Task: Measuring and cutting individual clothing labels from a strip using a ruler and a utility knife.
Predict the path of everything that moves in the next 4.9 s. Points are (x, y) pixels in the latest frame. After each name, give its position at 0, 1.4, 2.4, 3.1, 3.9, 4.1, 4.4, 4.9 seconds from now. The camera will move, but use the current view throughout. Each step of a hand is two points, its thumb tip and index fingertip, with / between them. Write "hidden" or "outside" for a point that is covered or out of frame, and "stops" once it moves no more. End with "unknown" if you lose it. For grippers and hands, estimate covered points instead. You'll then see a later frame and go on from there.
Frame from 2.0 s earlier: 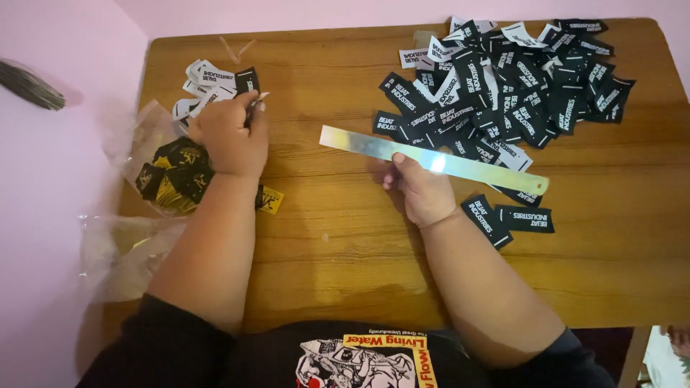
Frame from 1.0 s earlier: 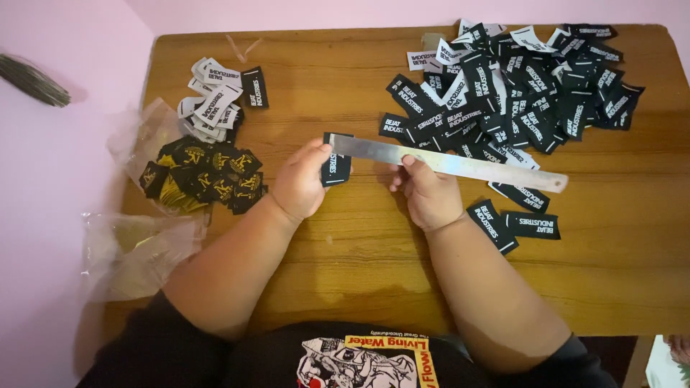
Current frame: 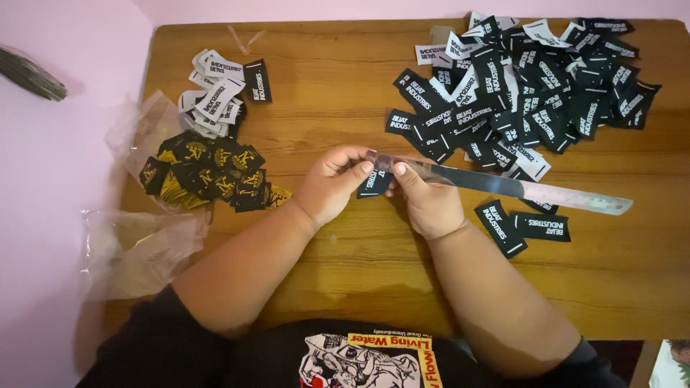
right hand: (399, 166)/(392, 170) (397, 164)/(394, 157) (394, 166)/(392, 157) (390, 166)/(391, 153) (390, 170)/(388, 162) (389, 170)/(385, 159) (382, 175)/(383, 163) (390, 173)/(388, 174)

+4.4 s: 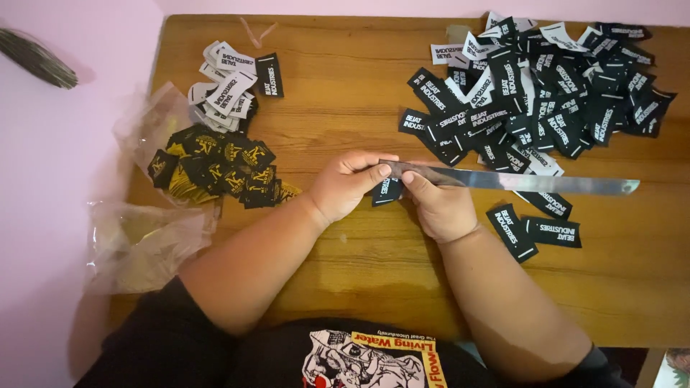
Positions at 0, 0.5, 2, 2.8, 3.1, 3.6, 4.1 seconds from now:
metal ruler: (507, 181) (513, 185) (515, 185) (490, 175) (515, 171) (505, 177) (498, 177)
black clothing label with white text: (388, 184) (390, 183) (393, 183) (391, 175) (395, 171) (403, 172) (402, 165)
left hand: (390, 168)/(396, 156) (391, 169)/(397, 156) (393, 166)/(396, 155) (397, 170)/(389, 152) (391, 169)/(387, 157) (386, 159)/(386, 157) (381, 156)/(382, 152)
right hand: (397, 175)/(397, 163) (405, 173)/(403, 174) (406, 169)/(403, 175) (402, 168)/(394, 157) (402, 169)/(408, 165) (421, 168)/(418, 152) (416, 164)/(416, 154)

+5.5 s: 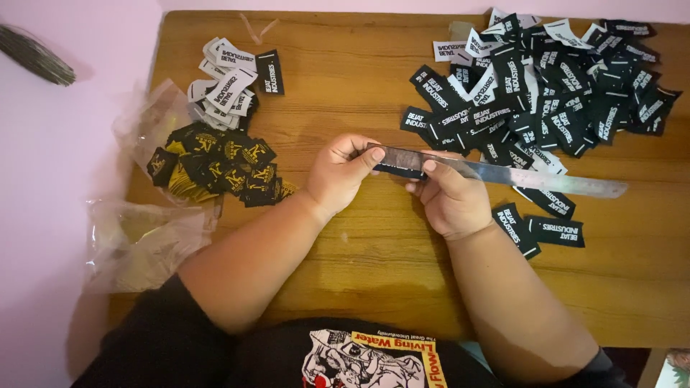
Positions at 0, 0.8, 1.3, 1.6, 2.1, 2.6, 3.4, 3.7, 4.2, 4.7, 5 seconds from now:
metal ruler: (498, 176) (489, 174) (490, 173) (491, 173) (491, 175) (489, 174) (499, 177) (534, 158) (526, 177) (524, 190) (535, 192)
black clothing label with white text: (401, 165) (395, 162) (397, 161) (398, 162) (397, 161) (397, 161) (400, 165) (403, 185) (395, 182) stops
left hand: (379, 151)/(380, 148) (377, 145)/(377, 143) (378, 145)/(378, 143) (379, 147)/(378, 146) (376, 145)/(376, 146) (378, 145)/(377, 143) (374, 148)/(370, 154) (393, 181)/(398, 154) (389, 172)/(390, 162) (393, 169)/(395, 168) (390, 166)/(391, 158)
right hand: (425, 161)/(419, 158) (418, 158)/(415, 155) (421, 158)/(419, 153) (416, 156)/(416, 152) (420, 158)/(420, 149) (419, 157)/(419, 149) (424, 162)/(424, 157) (422, 183)/(417, 165) (429, 169)/(431, 146) (408, 182)/(412, 151) (407, 177)/(412, 157)

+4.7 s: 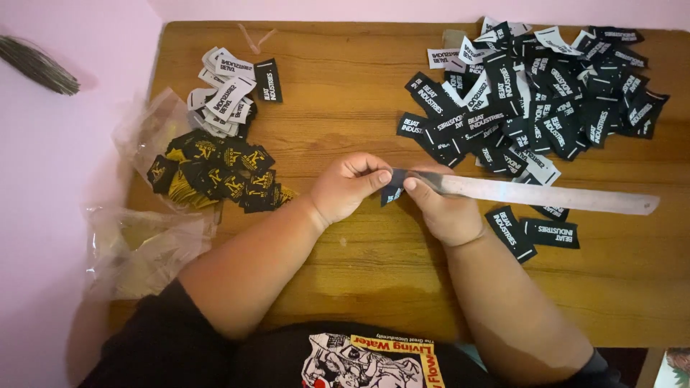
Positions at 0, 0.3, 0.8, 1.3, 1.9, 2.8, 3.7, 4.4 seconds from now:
metal ruler: (520, 193) (530, 195) (533, 193) (537, 194) (534, 192) (529, 192) (530, 189) (515, 177)
black clothing label with white text: (392, 189) (391, 185) (395, 184) (395, 185) (392, 189) (394, 187) (399, 184) (400, 173)
left hand: (391, 174)/(393, 173) (388, 171)/(390, 163) (388, 172)/(390, 163) (387, 172)/(389, 159) (386, 175)/(391, 160) (387, 174)/(389, 164) (392, 180)/(391, 163) (390, 170)/(385, 164)
right hand: (406, 186)/(410, 156) (405, 182)/(409, 162) (402, 172)/(406, 167) (397, 173)/(405, 166) (396, 175)/(400, 170) (406, 173)/(410, 168) (403, 179)/(404, 160) (411, 171)/(419, 154)

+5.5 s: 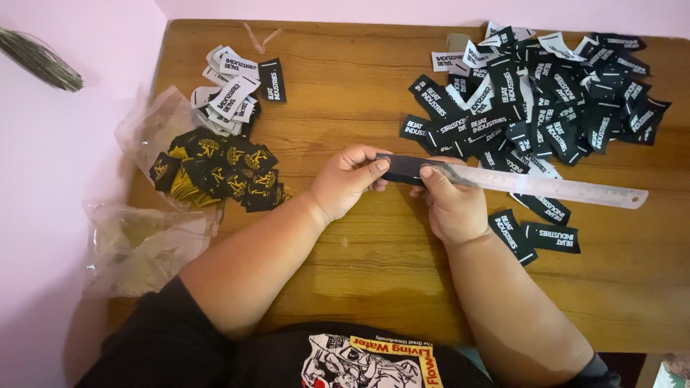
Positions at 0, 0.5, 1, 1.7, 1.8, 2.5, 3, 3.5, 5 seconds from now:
left hand: (386, 162)/(392, 156) (385, 162)/(390, 152) (384, 158)/(385, 145) (383, 157)/(379, 147) stops
right hand: (422, 169)/(423, 164) (428, 172)/(427, 165) (431, 168)/(434, 157) stops

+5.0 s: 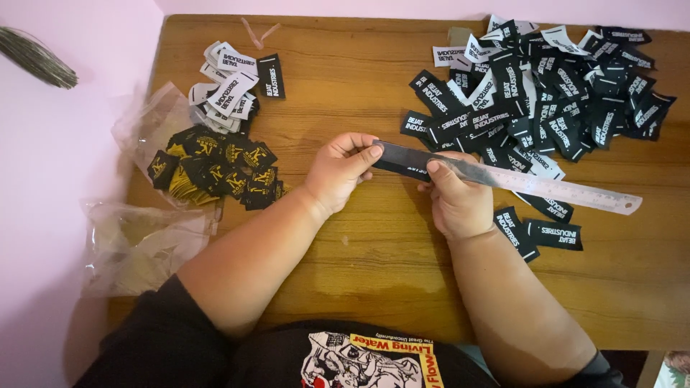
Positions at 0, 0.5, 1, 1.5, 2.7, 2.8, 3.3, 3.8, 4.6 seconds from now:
metal ruler: (505, 179) (506, 181) (503, 180) (504, 181) (506, 172) (510, 177) (514, 201) (539, 196) (535, 197)
black clothing label with white text: (402, 163) (402, 164) (401, 163) (402, 163) (391, 188) (385, 189) (391, 182) (399, 181) (400, 182)
left hand: (380, 149)/(376, 143) (380, 147)/(375, 142) (380, 147)/(375, 141) (380, 149)/(375, 143) (393, 182)/(400, 164) (391, 177)/(395, 157) (393, 177)/(393, 161) (390, 175)/(391, 164) (391, 172)/(393, 161)
right hand: (429, 162)/(435, 159) (427, 162)/(435, 156) (428, 164)/(437, 148) (427, 164)/(436, 151) (411, 181)/(415, 160) (423, 177)/(427, 158) (388, 189)/(399, 162) (406, 171)/(407, 162) (403, 169)/(402, 158)

